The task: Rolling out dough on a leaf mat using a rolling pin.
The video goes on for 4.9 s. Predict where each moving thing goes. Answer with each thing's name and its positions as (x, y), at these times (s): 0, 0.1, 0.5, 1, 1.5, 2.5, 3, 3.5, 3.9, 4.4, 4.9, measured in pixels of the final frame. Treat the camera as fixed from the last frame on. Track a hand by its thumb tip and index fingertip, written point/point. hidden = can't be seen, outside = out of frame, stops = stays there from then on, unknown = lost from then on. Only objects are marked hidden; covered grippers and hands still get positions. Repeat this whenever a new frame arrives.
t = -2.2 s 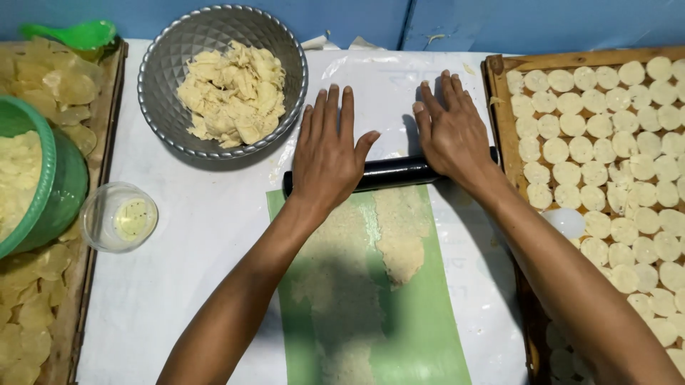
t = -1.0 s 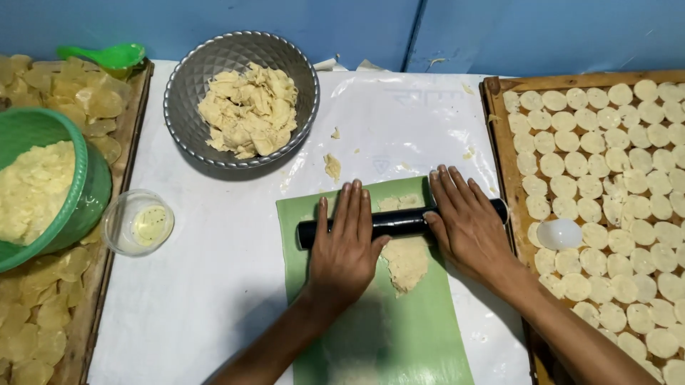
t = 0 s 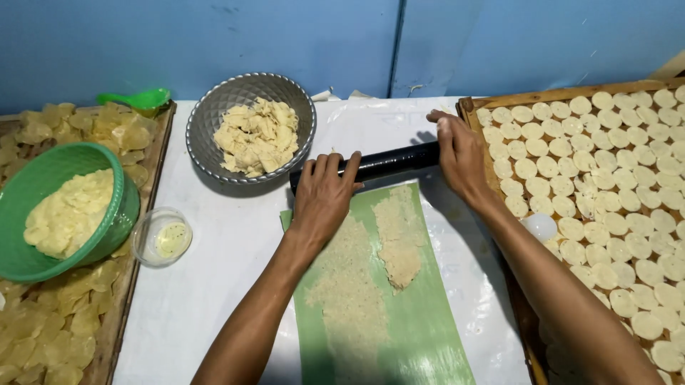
black rolling pin: (377, 166) (388, 178) (392, 229) (398, 219) (389, 184) (393, 228) (384, 181) (380, 182) (376, 153) (360, 160) (368, 173)
small flattened dough piece: (399, 235) (399, 235) (399, 235) (399, 235) (399, 235) (399, 235) (399, 235) (399, 235) (399, 235) (395, 222) (398, 209)
left hand: (359, 184)/(357, 154) (363, 197)/(361, 168) (375, 242)/(354, 207) (384, 230)/(361, 191) (365, 142)/(346, 124) (379, 247)/(360, 223) (373, 154)/(348, 135) (370, 163)/(350, 133) (362, 172)/(353, 142) (338, 201)/(314, 174) (346, 212)/(325, 185)
right hand: (444, 122)/(427, 120) (428, 160)/(424, 145) (420, 228)/(422, 192) (419, 223)/(433, 183) (407, 136)/(413, 123) (418, 231)/(417, 200) (395, 143)/(399, 123) (394, 142)/(404, 127) (437, 92)/(421, 89) (400, 284)/(389, 268) (418, 190)/(420, 199)

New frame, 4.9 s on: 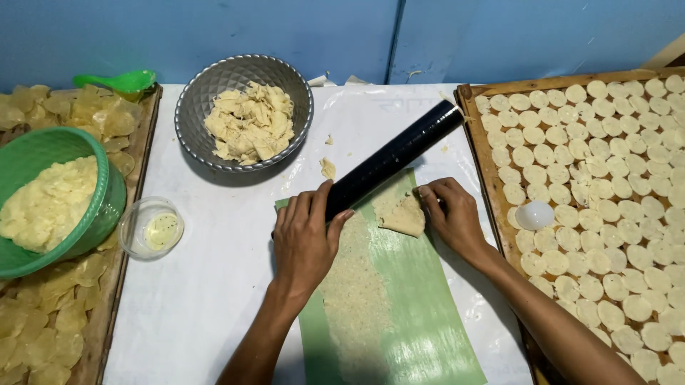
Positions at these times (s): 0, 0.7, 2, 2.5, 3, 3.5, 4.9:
black rolling pin: (372, 172) (399, 206) (385, 170) (382, 157) (372, 140) (356, 148) (360, 201)
left hand: (350, 212)/(329, 184) (391, 218)/(373, 185) (375, 150)/(348, 135) (363, 171)/(351, 150) (351, 164)/(338, 153) (351, 182)/(322, 161) (354, 206)/(327, 178)
right hand: (421, 189)/(422, 198) (427, 191)/(425, 164) (418, 111)/(408, 110) (441, 147)/(449, 139) (411, 148)/(405, 141) (392, 158)/(395, 150) (373, 173)/(366, 149)

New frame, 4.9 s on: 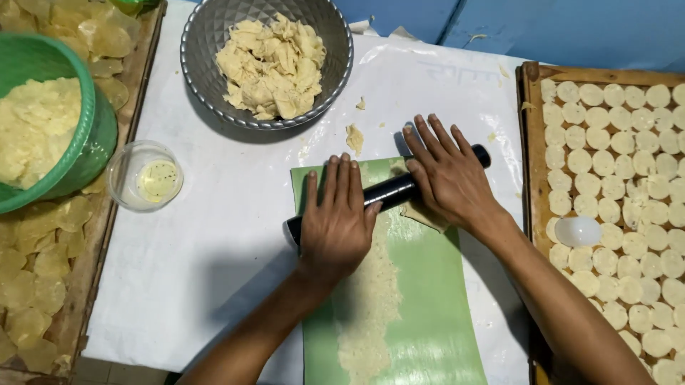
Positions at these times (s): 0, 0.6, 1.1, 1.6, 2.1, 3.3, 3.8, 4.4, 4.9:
black rolling pin: (389, 194) (382, 174) (378, 161) (357, 138) (330, 150) (395, 206) (390, 190) (394, 184) (397, 195)
left hand: (383, 199)/(356, 161) (370, 167)/(337, 130) (367, 185)/(337, 156) (328, 183)/(309, 177) (288, 185)/(311, 213) (373, 227)/(366, 193) (380, 190)/(359, 157) (387, 177)/(358, 144) (391, 195)/(364, 152)
right hand: (409, 163)/(403, 132) (390, 128)/(387, 100) (444, 56)/(444, 34) (454, 156)/(458, 190) (355, 153)/(354, 140) (427, 194)/(428, 167) (419, 171)/(423, 145) (420, 158)/(429, 130) (423, 177)/(435, 144)

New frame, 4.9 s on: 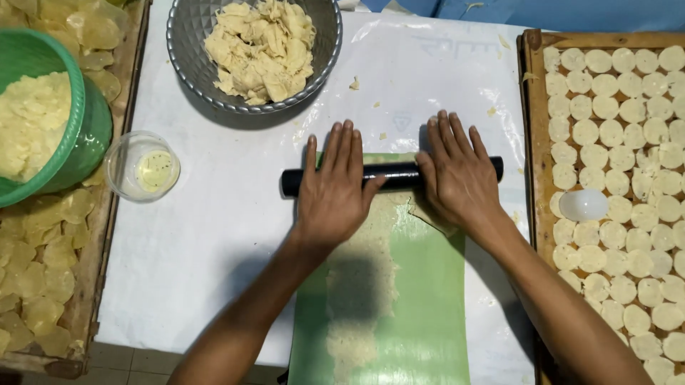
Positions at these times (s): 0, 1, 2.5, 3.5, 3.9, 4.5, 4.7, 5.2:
black rolling pin: (392, 176) (398, 162) (396, 141) (434, 187) (403, 175) (397, 179) (398, 188) (402, 204)
green leaf mat: (380, 273) (380, 273) (380, 273) (358, 248) (355, 235) stops
left hand: (384, 176)/(356, 133) (372, 181)/(363, 146) (375, 155)/(357, 126) (414, 202)/(396, 171) (387, 186)/(374, 162) (396, 149)/(378, 114) (401, 176)/(384, 133) (409, 212)/(390, 162)
right hand: (419, 156)/(432, 122) (430, 148)/(433, 121) (473, 98)/(474, 83) (406, 366)/(380, 329) (461, 156)/(469, 136) (438, 156)/(462, 118) (441, 184)/(460, 144) (452, 212)/(463, 175)

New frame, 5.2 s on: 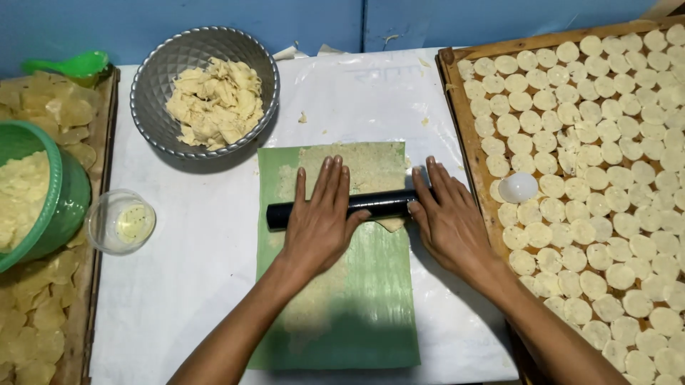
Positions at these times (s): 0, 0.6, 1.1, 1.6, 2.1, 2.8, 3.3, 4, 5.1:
black rolling pin: (364, 206) (359, 183) (361, 186) (358, 158) (359, 185) (359, 204) (373, 255) (367, 265) (359, 226)
left hand: (369, 212)/(346, 169) (355, 160)/(332, 124) (356, 169)/(326, 126) (340, 109)/(311, 83) (358, 171)/(325, 136) (351, 193)/(319, 151) (356, 313)/(334, 253) (348, 280)/(338, 239) (343, 269)/(322, 215)
right hand: (411, 205)/(416, 170) (397, 155)/(408, 126) (400, 160)/(414, 125) (392, 112)/(408, 76) (400, 132)/(415, 104) (398, 187)/(415, 148) (406, 299)/(425, 250) (424, 288)/(438, 243) (406, 265)/(413, 219)

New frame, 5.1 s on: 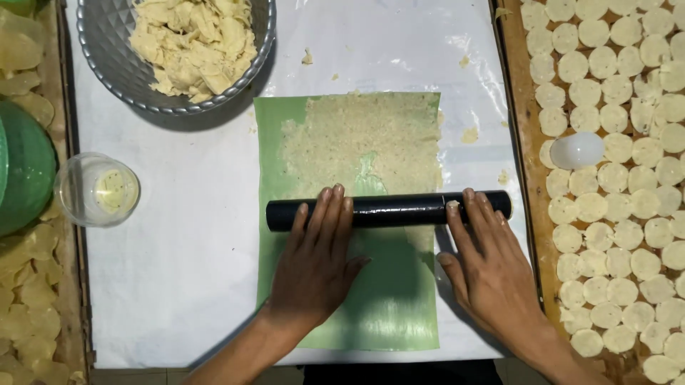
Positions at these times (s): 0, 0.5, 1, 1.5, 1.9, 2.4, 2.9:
black rolling pin: (389, 211) (380, 169) (383, 201) (399, 266) (409, 249) (397, 191) (394, 232)
left hand: (371, 259)/(347, 200) (379, 100)/(352, 55) (400, 197)/(352, 144) (397, 329)/(372, 284) (398, 263)/(393, 224) (401, 184)/(384, 145) (409, 258)/(375, 205)
right hand: (441, 254)/(453, 204) (440, 70)/(461, 39) (421, 165)/(443, 114) (443, 334)/(450, 291) (416, 349)/(433, 306) (433, 130)/(460, 96) (425, 243)/(446, 195)

